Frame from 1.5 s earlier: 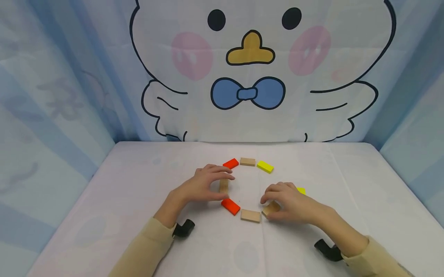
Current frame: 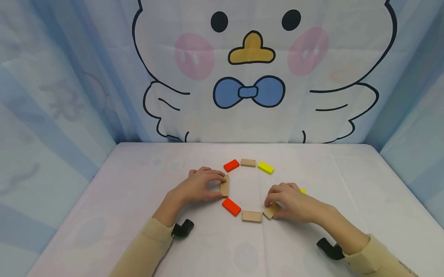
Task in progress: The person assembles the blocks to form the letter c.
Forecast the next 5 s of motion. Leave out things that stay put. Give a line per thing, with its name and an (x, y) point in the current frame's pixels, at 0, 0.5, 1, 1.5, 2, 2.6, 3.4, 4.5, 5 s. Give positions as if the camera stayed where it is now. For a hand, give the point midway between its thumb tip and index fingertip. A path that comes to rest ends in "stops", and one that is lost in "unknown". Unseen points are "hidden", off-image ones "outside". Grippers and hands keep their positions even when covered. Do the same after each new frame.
yellow cube block: (302, 192) (302, 192) (300, 194) (298, 193) (288, 193) (282, 195) stops
right hand: (271, 212) (290, 199) (298, 195) (297, 195) (287, 195) (282, 196) (279, 195) (277, 196) (282, 178)

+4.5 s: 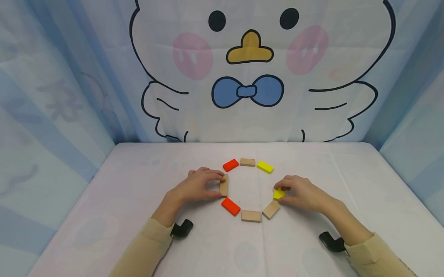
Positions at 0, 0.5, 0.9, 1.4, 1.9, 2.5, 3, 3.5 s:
right hand: (277, 195) (281, 177) (273, 169) (271, 171) (270, 167) (255, 170) (256, 171) (265, 171)

